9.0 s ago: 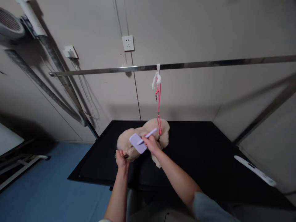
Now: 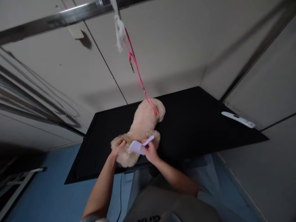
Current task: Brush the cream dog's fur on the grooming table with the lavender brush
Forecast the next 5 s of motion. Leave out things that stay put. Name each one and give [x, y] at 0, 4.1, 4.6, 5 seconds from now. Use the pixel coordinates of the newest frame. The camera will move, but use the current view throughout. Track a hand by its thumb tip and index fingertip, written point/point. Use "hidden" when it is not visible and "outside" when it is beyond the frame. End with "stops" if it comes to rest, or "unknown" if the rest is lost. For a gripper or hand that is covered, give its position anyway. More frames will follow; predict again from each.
lavender slicker brush: [139, 146] [130, 164] [128, 182] [131, 171]
right hand: [139, 147]/[141, 144] [130, 183]/[129, 182] [128, 189]/[130, 188] [130, 184]/[133, 181]

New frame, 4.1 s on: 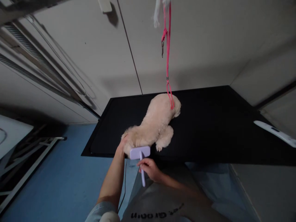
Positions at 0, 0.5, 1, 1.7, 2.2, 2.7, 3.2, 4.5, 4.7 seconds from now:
lavender slicker brush: [141, 157] [137, 172] [140, 163] [156, 149] [146, 152] [159, 144] [150, 149] [146, 169] [146, 156]
right hand: [139, 174]/[138, 173] [136, 179]/[138, 179] [139, 174]/[141, 173] [160, 157]/[155, 158] [160, 154]/[154, 157] [163, 150]/[158, 152] [162, 149]/[158, 152] [145, 170]/[147, 172] [145, 166]/[146, 168]

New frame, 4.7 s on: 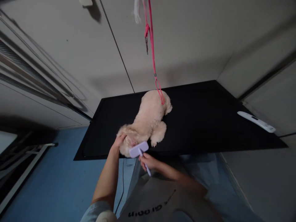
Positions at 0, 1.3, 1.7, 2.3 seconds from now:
lavender slicker brush: [140, 152] [133, 178] [135, 161] [130, 179]
right hand: [139, 161]/[141, 164] [132, 171]/[135, 178] [133, 165]/[133, 172] [129, 183]/[132, 185]

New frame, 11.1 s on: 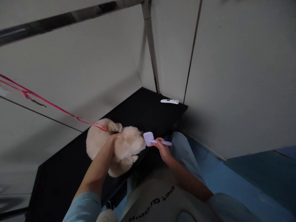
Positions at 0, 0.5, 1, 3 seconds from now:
lavender slicker brush: [151, 140] [143, 154] [150, 155] hidden
right hand: [153, 142]/[153, 143] [155, 145]/[154, 148] [149, 174]/[146, 161] unknown

